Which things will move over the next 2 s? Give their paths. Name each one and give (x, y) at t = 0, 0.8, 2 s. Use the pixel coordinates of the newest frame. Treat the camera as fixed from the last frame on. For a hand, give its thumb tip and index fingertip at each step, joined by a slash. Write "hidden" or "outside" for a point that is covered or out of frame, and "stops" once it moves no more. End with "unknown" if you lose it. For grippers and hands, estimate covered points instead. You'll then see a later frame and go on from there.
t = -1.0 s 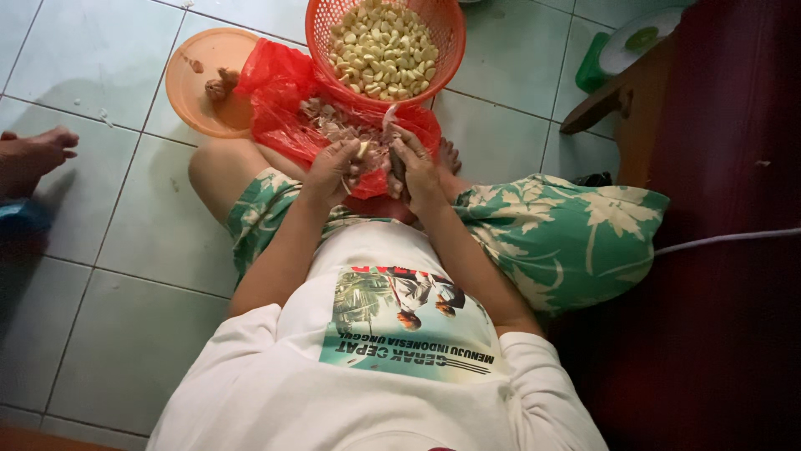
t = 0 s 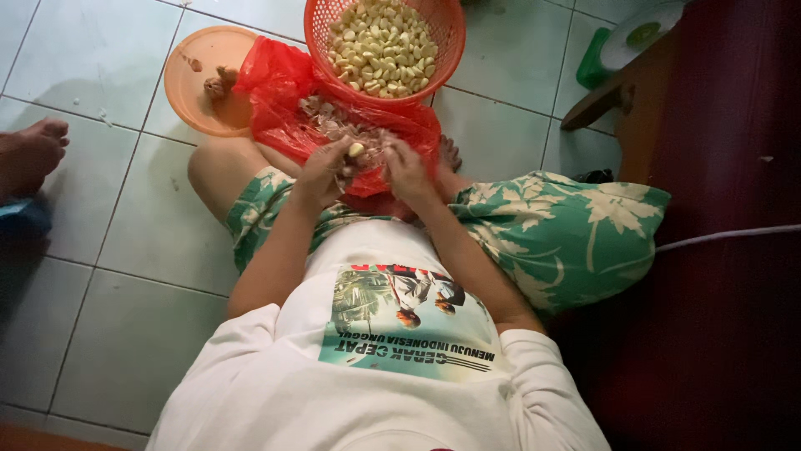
peeled garlic clove: (355, 149) (351, 113) hidden
small knife: (387, 168) (385, 160) (386, 146)
unpeeled garlic piece: (345, 170) (339, 136) (367, 149)
left hand: (354, 136)/(358, 149) (339, 106)/(351, 87) (374, 149)/(372, 137)

